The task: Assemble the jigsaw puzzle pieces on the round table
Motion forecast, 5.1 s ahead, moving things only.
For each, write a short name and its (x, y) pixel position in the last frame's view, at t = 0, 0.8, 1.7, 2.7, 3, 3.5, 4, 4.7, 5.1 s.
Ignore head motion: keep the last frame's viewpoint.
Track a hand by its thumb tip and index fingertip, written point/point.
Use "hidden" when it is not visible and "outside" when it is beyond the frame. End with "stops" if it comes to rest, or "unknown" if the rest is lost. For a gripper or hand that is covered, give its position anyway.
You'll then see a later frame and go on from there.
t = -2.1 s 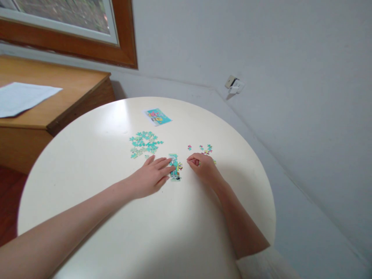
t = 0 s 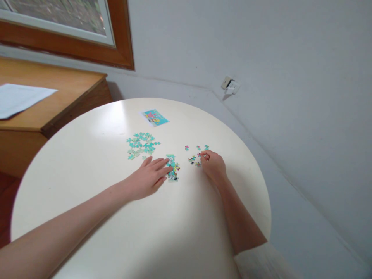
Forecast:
right hand: (204, 157)/(199, 156) (194, 157)/(194, 158) (194, 159)/(192, 157) (213, 154)/(207, 152) (214, 155)/(209, 151) (213, 155)/(207, 151) (214, 154)/(209, 151) (214, 155)/(208, 152) (214, 157)/(209, 157)

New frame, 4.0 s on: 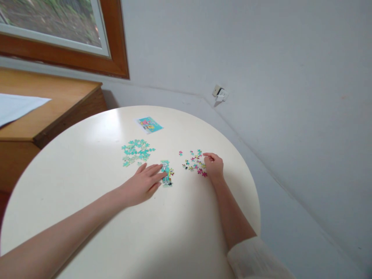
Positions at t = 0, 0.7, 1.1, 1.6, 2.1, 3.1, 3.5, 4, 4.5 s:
yellow-green jigsaw piece: (203, 165) (203, 165) (203, 165) (203, 165) (202, 165) (204, 162) (205, 157) (203, 157) (201, 156)
right hand: (208, 158)/(202, 155) (207, 159)/(202, 157) (207, 161)/(203, 161) (204, 166)/(202, 163) (203, 168)/(202, 163) (202, 165)/(200, 162) (203, 157)/(202, 155) (205, 154)/(203, 154) (203, 155)/(200, 153)

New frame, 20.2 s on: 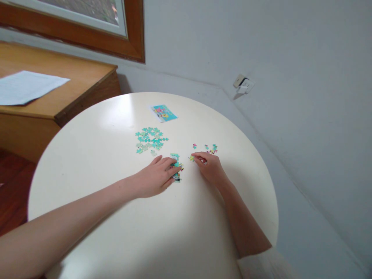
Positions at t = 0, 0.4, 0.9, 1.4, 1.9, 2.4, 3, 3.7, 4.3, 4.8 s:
yellow-green jigsaw piece: (192, 158) (192, 158) (191, 159) (190, 160) (189, 161) (188, 162) (187, 164) (185, 166) stops
right hand: (196, 158)/(190, 157) (196, 158)/(190, 157) (195, 159)/(189, 157) (194, 160)/(188, 158) (193, 161)/(187, 159) (192, 161)/(187, 161) (191, 163)/(185, 162) (189, 165)/(184, 164) stops

